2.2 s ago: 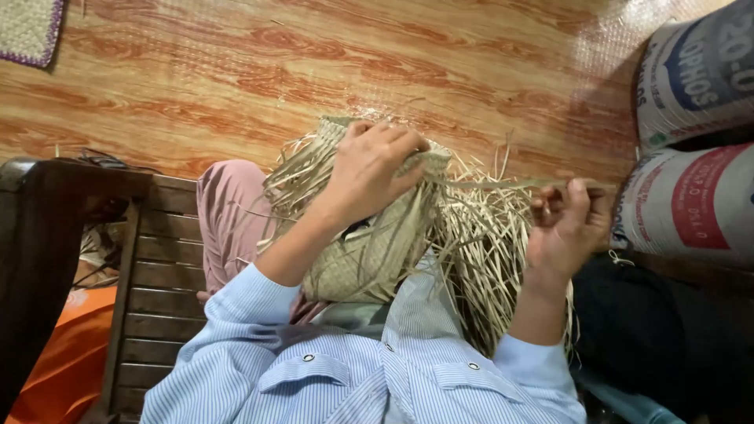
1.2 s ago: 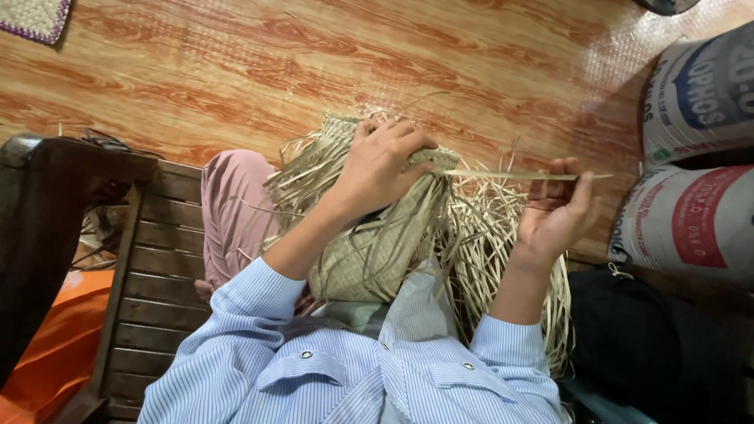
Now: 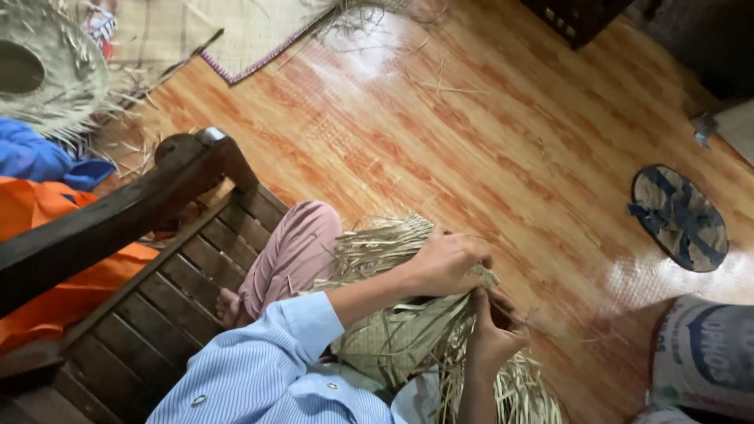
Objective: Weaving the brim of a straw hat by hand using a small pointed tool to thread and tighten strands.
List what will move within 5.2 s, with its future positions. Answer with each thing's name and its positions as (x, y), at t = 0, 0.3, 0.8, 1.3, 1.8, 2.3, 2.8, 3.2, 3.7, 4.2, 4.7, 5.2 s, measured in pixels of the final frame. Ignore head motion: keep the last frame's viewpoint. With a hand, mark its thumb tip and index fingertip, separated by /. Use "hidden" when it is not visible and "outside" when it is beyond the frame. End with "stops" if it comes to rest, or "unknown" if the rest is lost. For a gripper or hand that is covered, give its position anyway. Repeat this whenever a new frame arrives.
partly woven straw hat: (401, 309) (403, 312) (406, 301) (432, 283) (428, 278) (428, 277) (426, 275) (425, 274) (420, 275) (416, 283) (420, 283) (420, 289)
black-handled pointed tool: hidden hidden hidden (461, 273) (453, 284) (446, 278) (437, 275) (434, 276) (442, 250) (459, 242) (438, 270) (441, 295)
left hand: (480, 276)/(484, 269) (484, 281)/(491, 276) (471, 281)/(485, 267) (458, 280)/(458, 267) (446, 295)/(435, 290) (428, 286)/(434, 276) (419, 291)/(435, 274) (413, 293)/(433, 274) (442, 260)/(453, 244) (461, 253)/(462, 248) (443, 273)/(451, 271) (454, 284)/(449, 282)
right hand: (482, 288)/(486, 289) (512, 304)/(511, 306) (546, 302)/(543, 309) (534, 272)/(536, 268) (495, 279)/(498, 273) (497, 280)/(499, 276) (488, 276)/(490, 274) (484, 277)/(485, 274) (474, 266)/(475, 261) (464, 266)/(471, 258) (470, 268)/(476, 250) (467, 277)/(470, 258)

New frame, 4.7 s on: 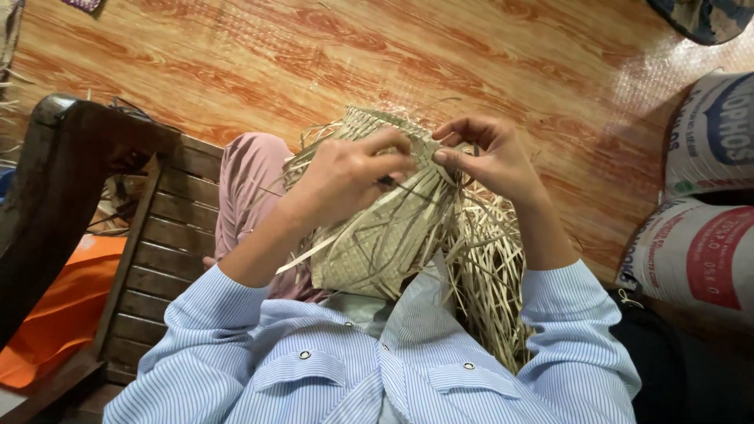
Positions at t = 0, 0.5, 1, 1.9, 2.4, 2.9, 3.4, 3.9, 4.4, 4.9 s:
black-handled pointed tool: (389, 181) (399, 211) (406, 219) (400, 202) (426, 212) (413, 220) (417, 216) (403, 216) (413, 219) (400, 218)
left hand: (399, 180)/(407, 174) (413, 191)/(407, 189) (416, 190)/(413, 195) (409, 196)/(400, 190) (428, 204)/(412, 203) (390, 221)/(403, 204) (402, 202)/(401, 205) (390, 203)/(389, 202) (427, 212)/(409, 207) (400, 226)/(386, 215)
right hand: (431, 161)/(433, 135) (430, 173)/(429, 148) (427, 175)/(424, 156) (441, 167)/(444, 169) (446, 183)/(475, 186) (453, 181)/(477, 193) (457, 180)/(478, 189) (441, 182)/(468, 165) (434, 181)/(448, 146) (439, 188)/(451, 162)

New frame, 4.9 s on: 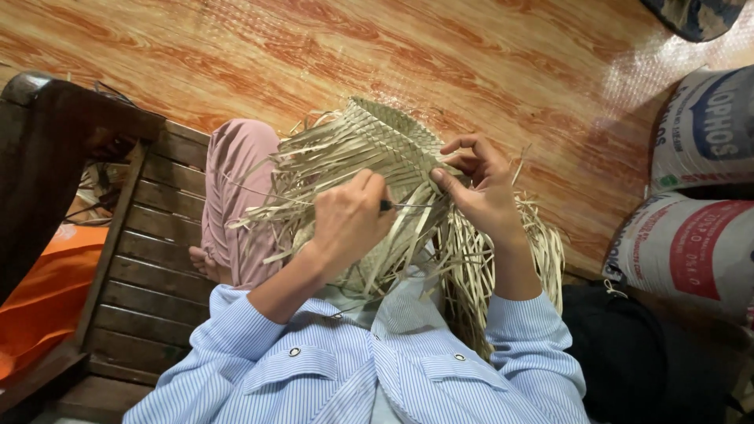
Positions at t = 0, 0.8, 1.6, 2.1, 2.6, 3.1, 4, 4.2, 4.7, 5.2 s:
black-handled pointed tool: (391, 205) (359, 218) (446, 179) (424, 173) (423, 183) (381, 221) (377, 201) (358, 204) (337, 214) (304, 220)
left hand: (392, 214)/(377, 202) (364, 231)/(362, 215) (440, 171)/(437, 160) (417, 166)/(431, 142) (420, 165)/(427, 150) (390, 207)/(384, 204) (376, 193)/(368, 190) (348, 206)/(349, 199) (331, 211)/(337, 207) (314, 223)/(318, 216)
right hand: (431, 174)/(443, 148) (448, 151)/(454, 148) (437, 179)/(466, 158) (424, 185)/(449, 154) (436, 158)/(442, 172) (438, 155)/(428, 140) (416, 177)/(444, 143) (412, 165)/(436, 166) (410, 163)/(419, 156) (407, 166)/(414, 155)

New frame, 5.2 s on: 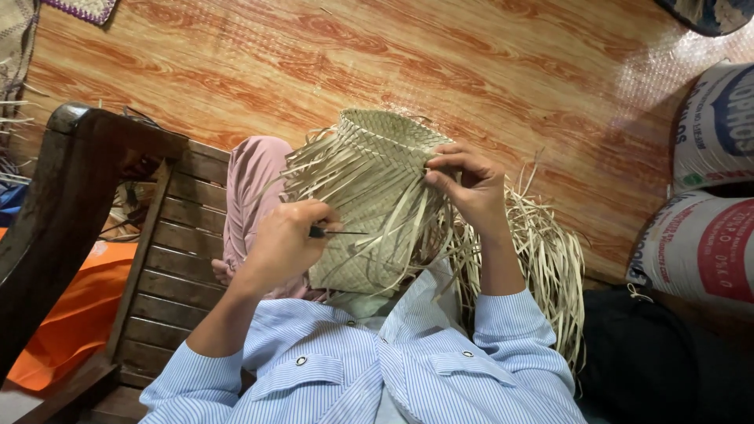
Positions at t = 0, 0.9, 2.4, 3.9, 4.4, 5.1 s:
partly woven straw hat: (370, 198) (371, 199) (333, 246) (368, 247) (372, 245) (368, 236)
black-handled pointed tool: (322, 232) (307, 226) (351, 259) (369, 265) (354, 241) (358, 233)
left hand: (331, 235)/(334, 227) (323, 241)/(328, 229) (362, 242)/(353, 242) (362, 245)/(367, 238) (351, 244)/(357, 227) (354, 237)/(363, 223)
right hand: (419, 177)/(426, 166) (418, 175)/(424, 168) (383, 223)/(376, 189) (413, 203)/(416, 217) (419, 210)/(417, 218) (409, 213)/(413, 213)

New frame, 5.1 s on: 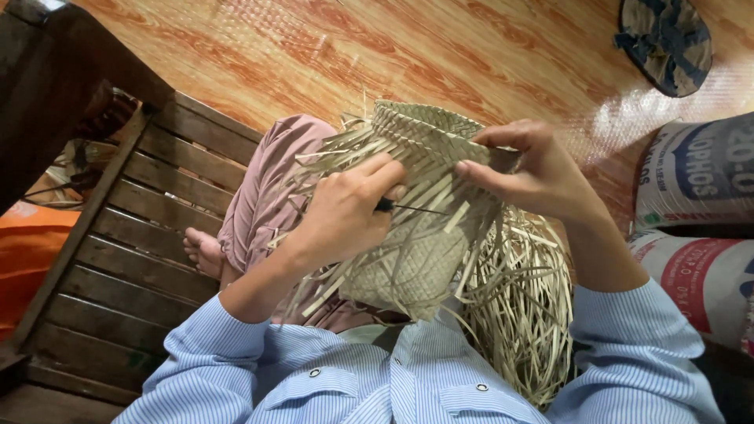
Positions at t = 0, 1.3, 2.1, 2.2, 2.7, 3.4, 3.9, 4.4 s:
partly woven straw hat: (406, 206) (413, 207) (404, 210) (405, 211) (405, 223) (404, 220) (414, 220) (414, 221)
black-handled pointed tool: (389, 205) (401, 205) (398, 206) (397, 207) (408, 215) (413, 248) stops
left hand: (385, 208)/(399, 191) (380, 221)/(420, 196) (397, 200)/(424, 196) (396, 198)/(421, 194) (422, 218)/(416, 199) (472, 173)/(501, 138) (491, 170)/(515, 128) (487, 168)/(510, 128)
right hand: (462, 181)/(467, 181) (468, 171)/(468, 184) (473, 162)/(464, 179) (470, 167)/(458, 184) (454, 186)/(436, 192) (471, 204)/(485, 188) (503, 219)/(517, 187) (496, 191)/(501, 188)

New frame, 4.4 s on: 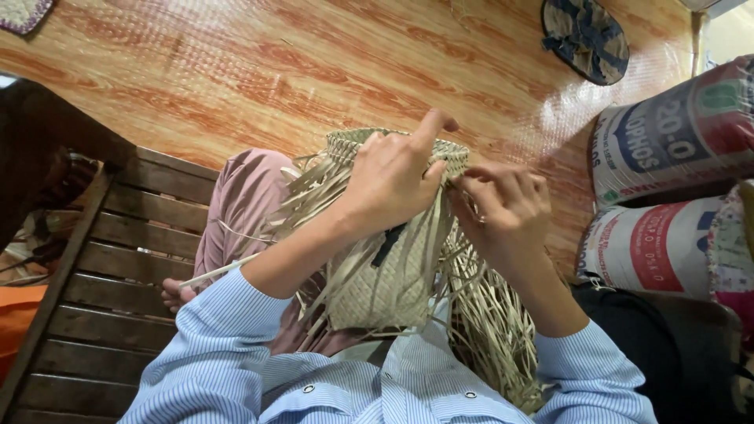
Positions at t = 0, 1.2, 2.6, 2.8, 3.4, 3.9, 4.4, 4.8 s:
partly woven straw hat: (384, 227) (356, 220) (375, 219) (369, 216) (365, 201) (366, 199) (370, 200) (371, 203)
black-handled pointed tool: (391, 239) (391, 239) (391, 239) (391, 239) (369, 143) (383, 141) (392, 144) (395, 148)
left hand: (440, 168)/(452, 130) (386, 132)/(409, 97) (468, 205)/(510, 187) (471, 229)/(512, 197) (364, 163)/(367, 138) (377, 163)/(383, 142) (382, 161)/(393, 147) (384, 163)/(395, 148)
right hand: (454, 188)/(457, 184) (618, 217)/(607, 227) outside (605, 124)/(593, 104) (416, 149)/(425, 136) (422, 132)/(424, 120) (432, 132)/(430, 125) (432, 135)/(432, 129)

